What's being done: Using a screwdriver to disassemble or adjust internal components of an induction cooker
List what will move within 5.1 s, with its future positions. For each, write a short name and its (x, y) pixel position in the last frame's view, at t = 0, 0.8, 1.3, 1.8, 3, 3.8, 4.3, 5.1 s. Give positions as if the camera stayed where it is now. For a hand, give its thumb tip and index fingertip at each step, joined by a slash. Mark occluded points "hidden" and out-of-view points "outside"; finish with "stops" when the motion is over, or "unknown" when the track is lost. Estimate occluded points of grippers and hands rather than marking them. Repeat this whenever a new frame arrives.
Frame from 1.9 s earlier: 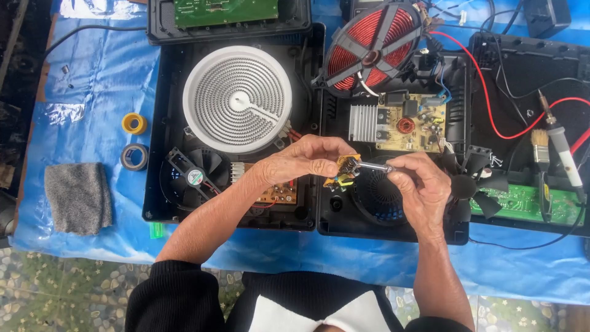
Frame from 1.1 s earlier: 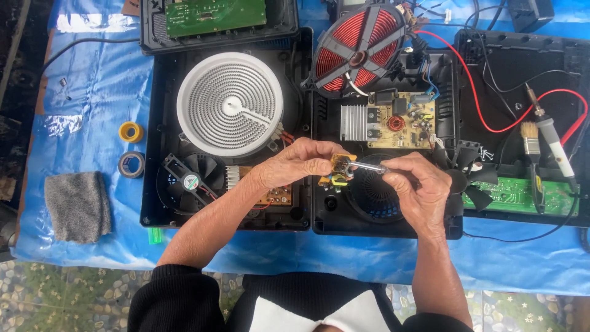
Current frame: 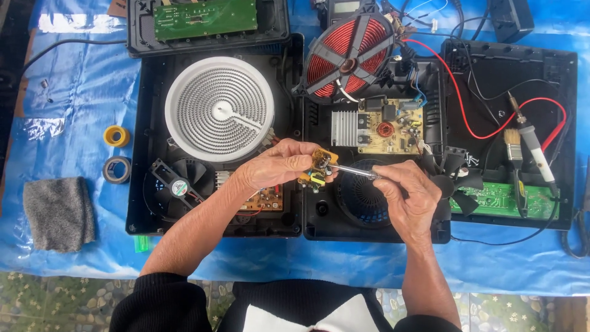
small green and yellow circuit board: (319, 170) (322, 172) (316, 150) (321, 154) (323, 155) (316, 147) (315, 157) (309, 144)
clear-handled tester screwdriver: (371, 174) (389, 173) (387, 169) (373, 167) (363, 170) stops
left hand: (313, 158)/(335, 162) (314, 166)/(339, 169) (307, 143)/(326, 141) (314, 144)/(332, 145) (317, 150)/(333, 146) (308, 139)/(326, 135) (309, 148)/(327, 146) (301, 136)/(320, 137)
right hand: (374, 175)/(374, 168) (390, 174)/(390, 166) (390, 170)/(388, 163) (378, 171)/(377, 162) (371, 172)/(368, 165) stops

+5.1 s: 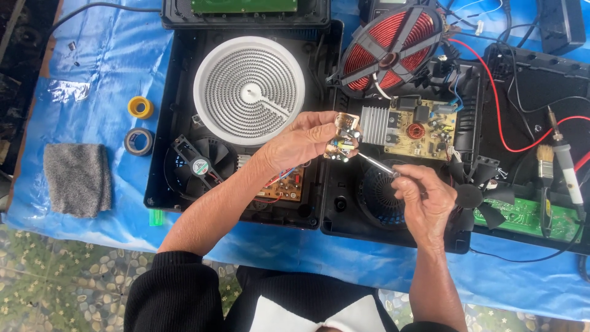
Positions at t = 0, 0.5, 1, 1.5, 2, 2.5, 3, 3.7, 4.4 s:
small green and yellow circuit board: (343, 136) (346, 142) (348, 153) (344, 146) (344, 147) (347, 143) (349, 141) (349, 139) (352, 150)
clear-handled tester screwdriver: (394, 173) (386, 174) (381, 177) (387, 176) (384, 177) (388, 174) (386, 174) (387, 176) (375, 175)
left hand: (337, 127)/(355, 131) (341, 131)/(358, 134) (349, 142)/(346, 153) (346, 133)/(349, 145) (344, 137)/(356, 144) (347, 140)/(357, 134) (351, 141)/(361, 132) (351, 140)/(360, 130) (358, 157)/(362, 141)
right hand: (399, 177)/(397, 170) (390, 176)/(389, 169) (384, 179)/(382, 173) (391, 178)/(390, 172) (388, 178)/(386, 173) (390, 175)/(392, 169) (384, 177)/(389, 169) (386, 177)/(391, 171) (376, 180)/(384, 172)

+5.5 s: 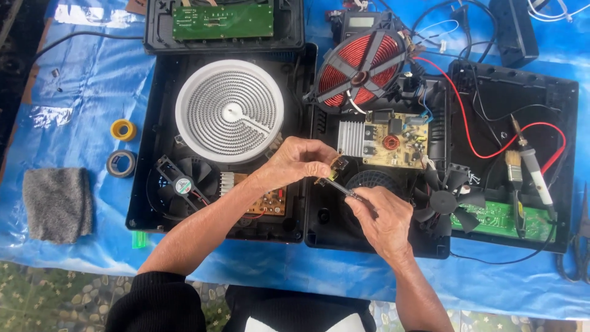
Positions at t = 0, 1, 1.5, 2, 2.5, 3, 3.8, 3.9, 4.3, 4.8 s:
small green and yellow circuit board: (333, 170) (342, 159) (341, 154) (332, 159) (330, 145) (340, 158) (340, 162) stops
clear-handled tester screwdriver: (352, 195) (363, 190) (369, 188) (378, 196) (395, 195) (379, 196) stops
left hand: (337, 176)/(339, 164) (341, 182)/(343, 150) (339, 172)/(345, 151) (327, 174)/(336, 158) (328, 157)/(328, 134) (326, 163)/(338, 147) (328, 168)/(339, 152) stops
right hand: (346, 198)/(354, 192) (358, 190)/(365, 184) (362, 188)/(371, 183) (380, 200)/(387, 197) (390, 200)/(403, 202) (369, 201)/(387, 199) (370, 200)/(383, 197) (368, 200)/(381, 197) (371, 202)/(383, 198) (367, 199)/(378, 194)

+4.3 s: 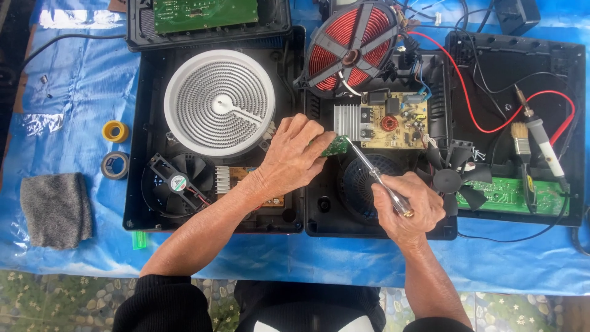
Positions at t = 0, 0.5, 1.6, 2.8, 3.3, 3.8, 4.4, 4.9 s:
small green and yellow circuit board: (334, 146) (333, 148) (332, 151) (335, 162) (338, 160) (338, 150) stops
clear-handled tester screwdriver: (378, 176) (374, 176) (408, 184) (371, 180) (353, 190) (359, 199) (384, 189) (378, 188)
left hand: (323, 153)/(333, 135) (323, 156)/(332, 138) (323, 162)/(331, 143) (327, 174)/(333, 156) (325, 170)/(335, 154) (326, 158)/(338, 138) (333, 154)/(337, 130) (332, 153)/(336, 134)
right hand: (371, 184)/(383, 178) (366, 180)/(378, 175) (400, 202)/(414, 197) (371, 179)/(376, 175) (349, 196)/(351, 190) (351, 207)/(361, 198) (375, 201)/(388, 197) (367, 199)/(378, 194)

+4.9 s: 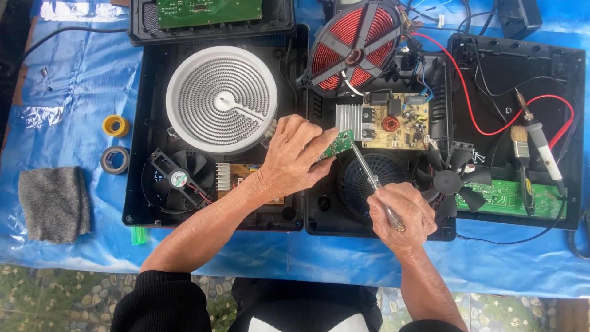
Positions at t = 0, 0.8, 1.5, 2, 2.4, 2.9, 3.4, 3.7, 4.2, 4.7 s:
clear-handled tester screwdriver: (377, 185) (375, 184) (370, 187) (370, 188) (367, 192) (367, 190) (362, 190) (361, 190) (354, 191) (348, 193)
right hand: (367, 196)/(377, 192) (365, 194)/(378, 190) (361, 198)/(373, 193) (361, 197)/(373, 192) (357, 202)/(373, 198) (358, 200)/(373, 195) (354, 201)/(367, 196) (351, 202)/(364, 196) (345, 203)/(359, 197) (340, 206)/(353, 200)

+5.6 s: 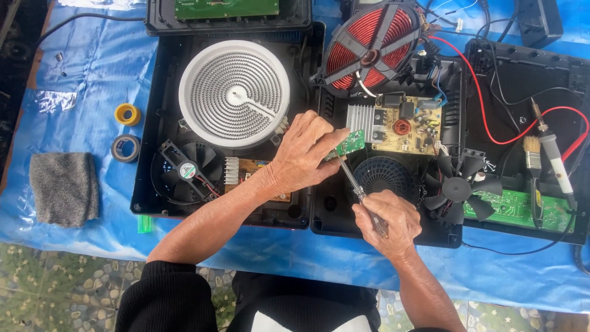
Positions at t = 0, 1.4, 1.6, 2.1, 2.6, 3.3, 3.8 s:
clear-handled tester screwdriver: (360, 192) (358, 198) (358, 198) (360, 197) (363, 197) (384, 192) (410, 180)
right hand: (351, 206)/(366, 201) (352, 209)/(362, 204) (352, 209)/(362, 205) (354, 208)/(363, 203) (358, 206)/(367, 201) (379, 201)/(390, 199) (416, 182)/(422, 182)

